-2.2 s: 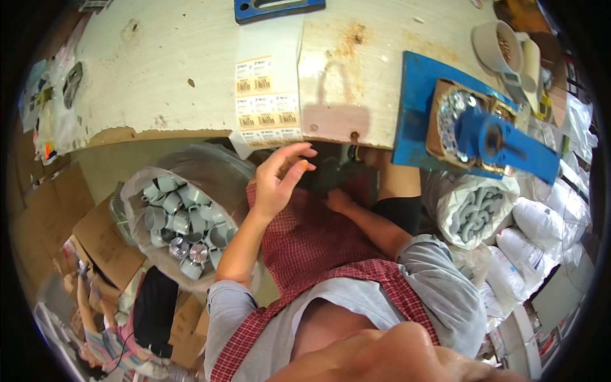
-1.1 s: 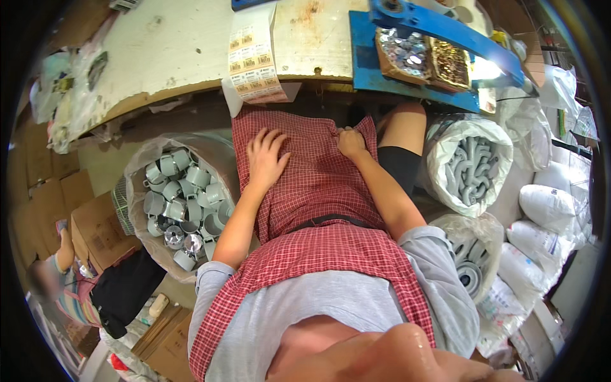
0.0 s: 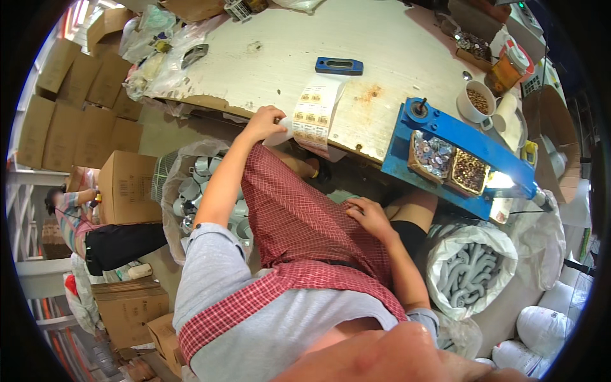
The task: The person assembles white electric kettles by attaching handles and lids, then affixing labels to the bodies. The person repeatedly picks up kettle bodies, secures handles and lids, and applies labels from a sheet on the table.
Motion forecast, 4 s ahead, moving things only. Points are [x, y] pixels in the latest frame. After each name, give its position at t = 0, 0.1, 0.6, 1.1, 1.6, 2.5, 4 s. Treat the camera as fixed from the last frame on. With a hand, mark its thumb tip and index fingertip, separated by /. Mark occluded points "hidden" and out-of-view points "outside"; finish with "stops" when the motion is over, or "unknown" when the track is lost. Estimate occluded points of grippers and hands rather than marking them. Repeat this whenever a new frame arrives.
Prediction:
label sheet strip: [315, 113] [319, 110] [328, 109] [331, 119] [328, 122] [331, 132] [334, 119]
left hand: [285, 130]/[284, 119] [291, 130]/[287, 122] [294, 152]/[291, 144] [290, 146]/[289, 141] [317, 169]/[321, 155] [311, 162]/[312, 151] [351, 97]/[347, 86]
right hand: [349, 212]/[350, 202] [356, 204]/[357, 193] [329, 155]/[342, 144] [342, 161]/[342, 150] [332, 149]/[326, 152] [364, 144]/[374, 139] [340, 81]/[338, 61]

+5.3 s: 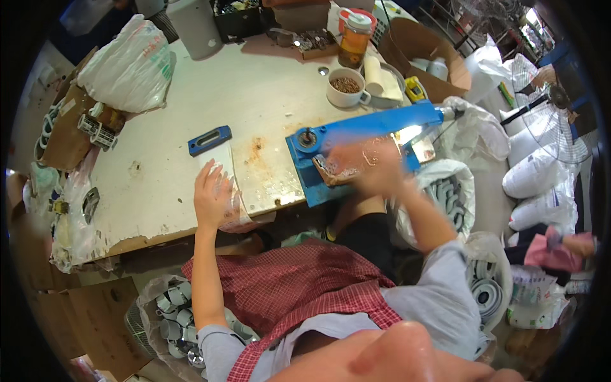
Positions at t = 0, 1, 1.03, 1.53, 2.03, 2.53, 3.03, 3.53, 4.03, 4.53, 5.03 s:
pale yellow roll: [373, 74] [380, 64] [382, 59] [413, 29] [384, 84] [399, 78] stops
pale yellow sheet piece: hidden hidden hidden [392, 85] [274, 73] [272, 181] [275, 183] [277, 157] [272, 164] [272, 175] [277, 166]
grey kettle body with carry loop: hidden hidden hidden [191, 81] [191, 81] [191, 81] [191, 81] [191, 81] [191, 81] [196, 75] [135, 255]
left hand: [228, 178]/[223, 166] [225, 153]/[227, 140] [223, 144]/[225, 130] [402, 54]/[394, 48] [256, 66]/[258, 60] [307, 209]/[295, 178] [294, 198]/[287, 174] [305, 173]/[296, 150] [296, 202]/[291, 175] [154, 15]/[157, 17] unknown
right hand: [339, 157]/[333, 138] [371, 65]/[378, 66] [375, 59]/[379, 61] [417, 48]/[412, 37] [387, 80]/[393, 77] [446, 87]/[444, 70] [451, 149]/[448, 122] [375, 214]/[361, 192] [267, 181]/[265, 155] [257, 186]/[260, 152] [272, 197]/[245, 186]

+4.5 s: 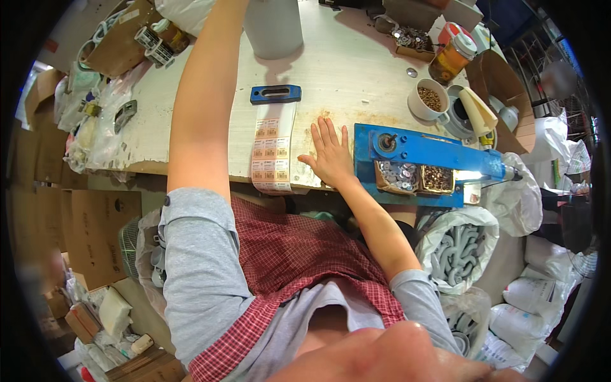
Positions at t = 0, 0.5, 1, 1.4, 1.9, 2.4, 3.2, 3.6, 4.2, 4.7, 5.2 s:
grey kettle body with carry loop: [273, 24] [153, 194] [336, 249] [289, 243] [281, 229] [274, 216] hidden hidden hidden [275, 201] [277, 188]
small brass rivet: hidden hidden hidden hidden hidden [437, 173] [390, 132] [384, 137] [394, 132] stops
right hand: [300, 157]/[315, 124] [321, 182]/[294, 158] [404, 275]/[396, 263] [432, 168]/[434, 165] [431, 177]/[433, 171] [437, 171]/[438, 167] [401, 134]/[399, 125] [392, 133]/[399, 131] [408, 178]/[409, 173] [416, 151]/[418, 140] [404, 158]/[419, 135]

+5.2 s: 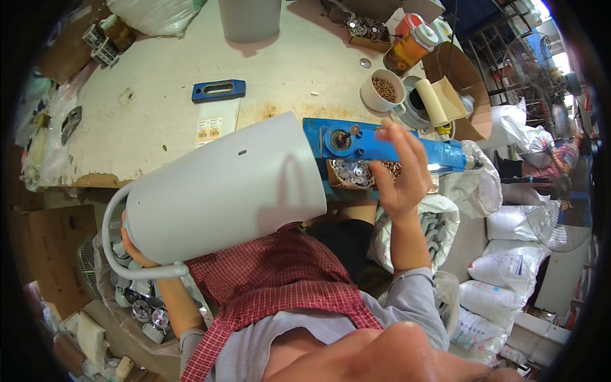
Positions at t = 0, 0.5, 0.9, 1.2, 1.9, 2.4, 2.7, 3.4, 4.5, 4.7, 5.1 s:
grey kettle body with carry loop: [226, 193] [294, 155] [373, 145] [369, 146] [330, 131] [327, 130] [353, 144] [364, 149] [343, 142] [342, 141] [334, 146]
grey side handle: hidden hidden hidden hidden [413, 218] [458, 240] [477, 209] [392, 124] [382, 126] [380, 123] [363, 91]
left hand: [123, 233]/[131, 207] [147, 180]/[161, 144] [272, 146]/[270, 114] [263, 147]/[264, 116] [221, 122]/[241, 110] [211, 129]/[227, 115] [252, 150]/[251, 141] [308, 161]/[300, 138] [320, 168]/[299, 145] [318, 169]/[304, 141] [206, 140]/[224, 140]
right hand: [363, 157]/[381, 132] [390, 189]/[387, 178] [446, 193]/[446, 178] [441, 193]/[441, 177] [410, 219]/[420, 216] [456, 246]/[464, 236] [477, 220]/[486, 205] [387, 143]/[386, 110] [376, 141]/[379, 115] [373, 137]/[378, 111] [397, 117]/[410, 90]

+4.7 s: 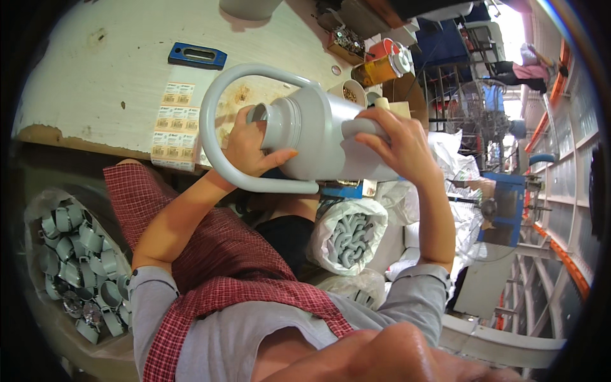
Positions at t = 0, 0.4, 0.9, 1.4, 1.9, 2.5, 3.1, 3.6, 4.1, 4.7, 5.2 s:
grey kettle body with carry loop: [325, 136] [322, 139] [192, 144] [185, 145] [182, 141] [192, 148] [178, 152] [190, 152] [253, 148] [268, 143] [267, 143]
grey side handle: [366, 128] [375, 101] [164, 66] [153, 66] [142, 63] [155, 65] [141, 75] [155, 78] [225, 88] [251, 105] [286, 92]
small brass rivet: hidden hidden hidden [338, 161] [341, 127] [335, 130] [340, 127] [340, 127] hidden hidden hidden
left hand: [293, 157]/[282, 128] [185, 103]/[201, 108] [69, 169]/[87, 152] [67, 181]/[84, 166] [63, 185]/[80, 168] [69, 179]/[86, 163] [63, 195]/[78, 179] [70, 186]/[89, 169] [87, 153]/[116, 154] [114, 130]/[142, 126] [113, 121]/[139, 140]
right hand: [358, 139]/[365, 118] [387, 128]/[412, 112] [339, 168]/[341, 160] [339, 169]/[339, 163] [351, 132]/[350, 124] [344, 132]/[342, 126] [306, 161]/[306, 154] [351, 132]/[356, 123] [352, 169]/[358, 160] [355, 170]/[357, 170] [348, 126]/[358, 96]

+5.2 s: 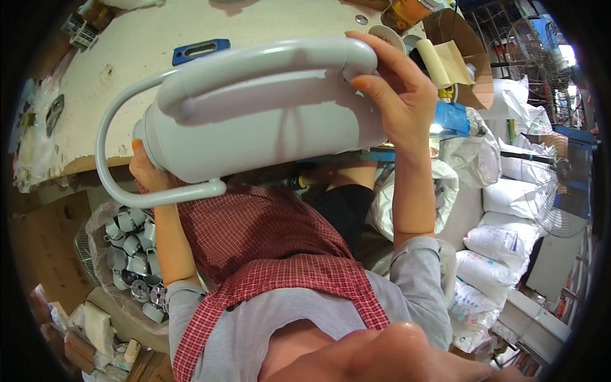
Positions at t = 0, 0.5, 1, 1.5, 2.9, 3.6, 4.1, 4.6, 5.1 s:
grey kettle body with carry loop: [267, 119] [264, 124] [248, 120] [208, 78] [194, 241] [160, 258] [202, 227] [217, 210] [220, 208]
grey side handle: [272, 59] [267, 54] [217, 44] [141, 9] [196, 235] [202, 284] [207, 227] [224, 185] [227, 182]
grey round kettle base: hidden hidden hidden hidden [285, 175] [243, 281] [277, 265] [289, 258] [289, 260]
small barcode label: hidden hidden hidden hidden hidden [211, 78] [194, 145] [271, 265] [269, 261]
left hand: [130, 140]/[160, 147] [135, 135]/[162, 145] [156, 111]/[175, 114] [179, 123]/[199, 123] [126, 293]/[137, 279] [93, 253]/[100, 248] [111, 196]/[127, 179] [132, 163]/[145, 161] [135, 158]/[145, 162]
right hand: [352, 76]/[351, 35] [350, 82]/[353, 51] [314, 78]/[324, 48] [435, 208]/[444, 201] [286, 180]/[272, 162] [210, 77]/[213, 65] [218, 148]/[213, 144] [267, 254]/[257, 239] [267, 252]/[255, 235]

